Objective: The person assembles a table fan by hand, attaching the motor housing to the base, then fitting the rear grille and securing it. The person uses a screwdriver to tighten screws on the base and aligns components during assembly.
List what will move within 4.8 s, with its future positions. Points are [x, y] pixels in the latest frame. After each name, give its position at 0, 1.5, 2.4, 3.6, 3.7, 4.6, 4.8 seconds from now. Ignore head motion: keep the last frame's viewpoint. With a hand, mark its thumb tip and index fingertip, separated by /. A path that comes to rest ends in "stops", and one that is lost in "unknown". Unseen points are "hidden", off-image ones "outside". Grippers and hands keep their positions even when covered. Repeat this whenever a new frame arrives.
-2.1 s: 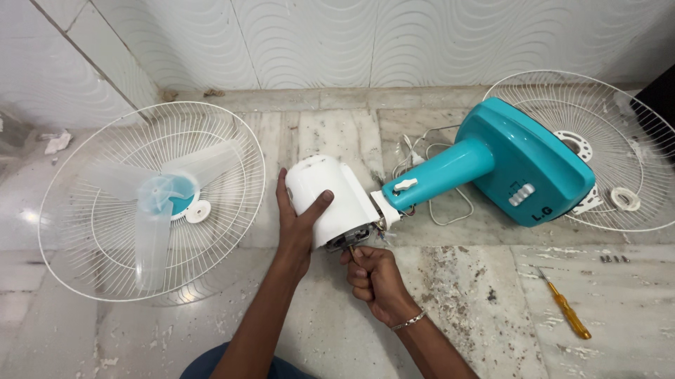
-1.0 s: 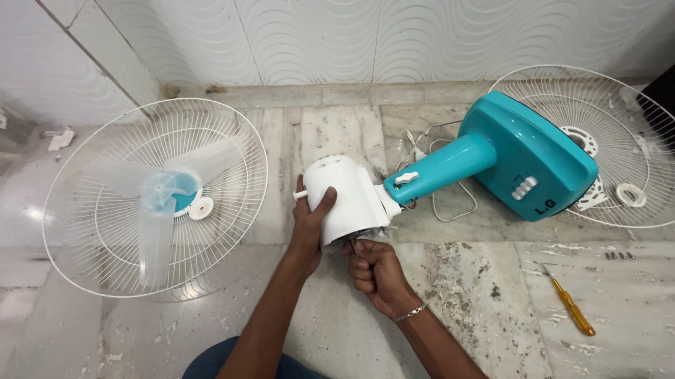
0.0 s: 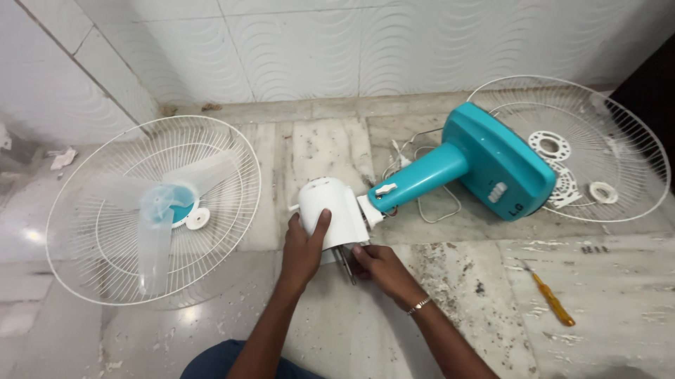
left hand: [328, 211]/[301, 211] [342, 222]/[297, 216] [349, 233]/[305, 214] [339, 260]/[319, 201] [339, 261]/[323, 202] [346, 259]/[343, 258] [344, 255]/[343, 252]
right hand: [354, 247]/[349, 261] [510, 223]/[544, 219] [512, 218]/[543, 220] [466, 236]/[479, 207] [448, 237]/[458, 209] [502, 211]/[548, 175] [505, 202]/[549, 174]

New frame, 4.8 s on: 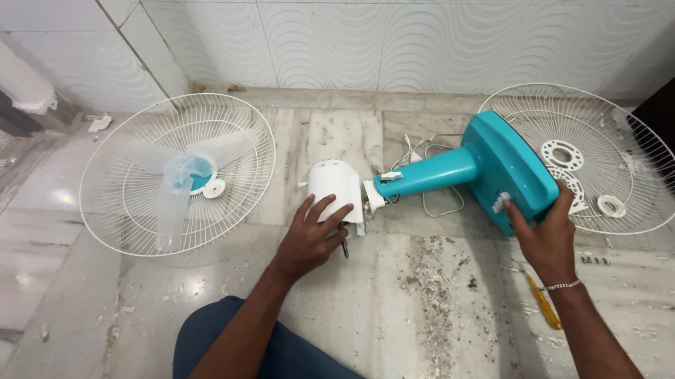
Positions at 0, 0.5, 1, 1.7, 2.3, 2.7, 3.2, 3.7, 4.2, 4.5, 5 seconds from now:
teal table fan body: [465, 165] [469, 165] [470, 166] [469, 185] [468, 182] [465, 175] [462, 176] [462, 178] stops
left hand: [343, 236]/[342, 233] [331, 207]/[336, 201] [330, 159]/[327, 161] [327, 172]/[322, 161] [330, 173]/[322, 171] [330, 176]/[325, 177] [334, 187]/[298, 154] [332, 178]/[326, 175] [332, 174]/[320, 168] [326, 170]/[317, 169] [328, 171]/[307, 172]
right hand: [505, 202]/[552, 179] [511, 204]/[554, 186] [508, 203]/[555, 182] [497, 142]/[523, 106] [546, 139]/[575, 126] [496, 197]/[565, 144] [505, 192]/[582, 157] [491, 203]/[562, 168] [508, 187]/[552, 172] [499, 198]/[559, 163] [496, 201]/[567, 160]

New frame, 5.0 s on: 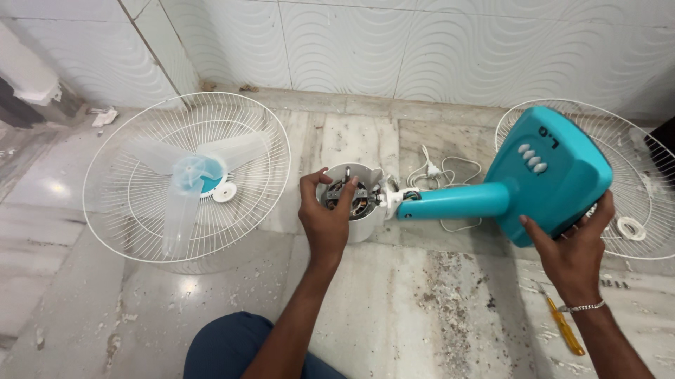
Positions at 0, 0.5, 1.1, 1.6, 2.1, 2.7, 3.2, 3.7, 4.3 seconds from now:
teal table fan body: [499, 198] [504, 194] [506, 204] [509, 201] [510, 207] [511, 204] [509, 202] [510, 207] [516, 211]
white motor housing: [353, 202] [359, 201] [353, 205] [357, 207] [354, 214] [361, 216] [362, 217] [358, 213] [365, 211]
left hand: [354, 182]/[331, 181] [366, 199]/[351, 185] [357, 209]/[323, 164] [368, 252]/[323, 166] [371, 235]/[322, 165] [377, 230]/[353, 181] [371, 216]/[351, 182] [372, 252]/[328, 173] [375, 254]/[343, 179]
right hand: [523, 222]/[603, 184] [536, 212]/[619, 159] [554, 200]/[618, 159] [528, 218]/[598, 154] [536, 211]/[589, 159] [533, 210]/[577, 169] [427, 247]/[422, 193] [443, 235]/[428, 204] [444, 235]/[430, 202]

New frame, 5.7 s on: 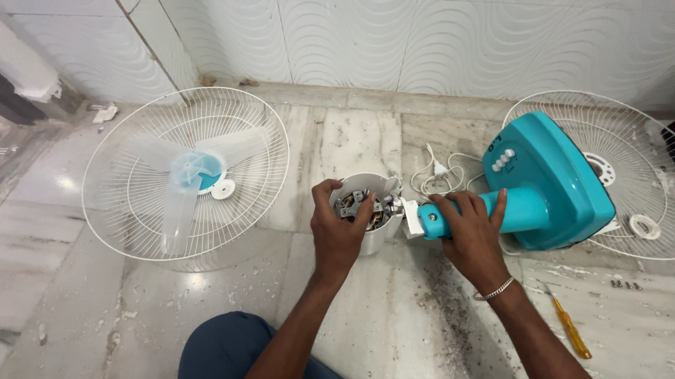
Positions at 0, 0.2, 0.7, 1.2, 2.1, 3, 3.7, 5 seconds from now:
white perforated motor cover plate: [611, 218] [611, 218] [611, 218] [611, 218] [611, 218] [611, 218] [611, 206] [505, 205]
left hand: [372, 198]/[341, 184] [370, 193]/[336, 181] [367, 187]/[330, 175] [367, 191]/[330, 173] [367, 191]/[328, 172] [366, 189]/[327, 173] [370, 189]/[330, 174] [364, 192]/[324, 175]
right hand: [446, 236]/[432, 198] [443, 235]/[430, 197] [437, 235]/[427, 197] [433, 236]/[426, 196] [643, 229]/outside [653, 248]/outside [576, 237]/[601, 206] [496, 253]/[536, 192]

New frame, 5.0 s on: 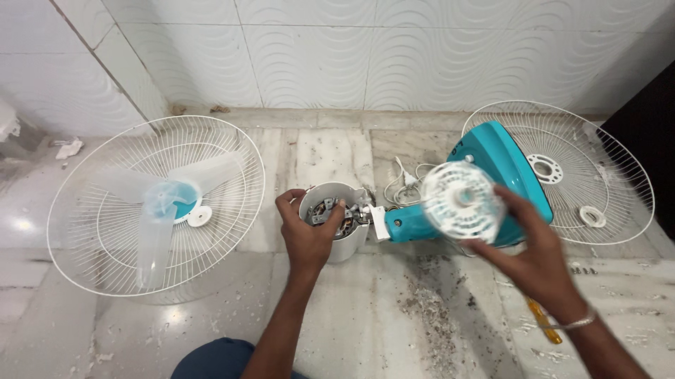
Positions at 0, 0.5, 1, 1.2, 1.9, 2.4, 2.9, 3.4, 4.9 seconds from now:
white motor housing: [335, 221] [328, 222] [327, 223] [322, 230] [330, 242] [333, 241] stops
white perforated motor cover plate: [462, 201] [372, 201] [367, 203] [352, 210] [334, 216] [332, 210] stops
left hand: [341, 204]/[303, 191] [343, 206]/[303, 188] [329, 214]/[295, 180] [298, 211]/[291, 181] [285, 211]/[295, 183] [284, 205]/[298, 188] [294, 205]/[301, 195] [320, 205]/[314, 191] [319, 204]/[315, 197]
right hand: [467, 249]/[494, 190] [390, 236]/[405, 189] [387, 239]/[405, 186] [373, 249]/[392, 187] [356, 253]/[365, 188] [358, 245]/[362, 184] [359, 244]/[352, 184] [359, 241]/[350, 178] [362, 235]/[351, 176]

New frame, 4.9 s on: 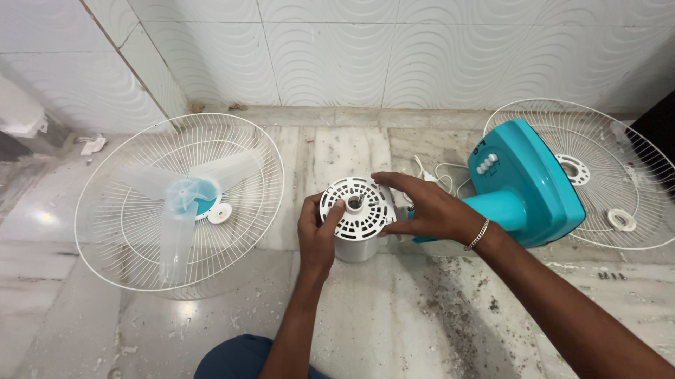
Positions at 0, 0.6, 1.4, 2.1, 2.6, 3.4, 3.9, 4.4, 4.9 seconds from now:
left hand: [339, 203]/[335, 196] [340, 206]/[340, 192] [340, 200]/[341, 187] [340, 201]/[338, 188] [343, 201]/[340, 193] [342, 201]/[340, 195] [326, 201]/[336, 193] stops
right hand: [383, 235]/[372, 175] [381, 237]/[378, 180] [383, 235]/[383, 178] [382, 211]/[381, 204] [384, 208]/[379, 189] [386, 207]/[381, 191] [386, 206]/[381, 190] [385, 206]/[379, 192] [386, 195]/[382, 193]

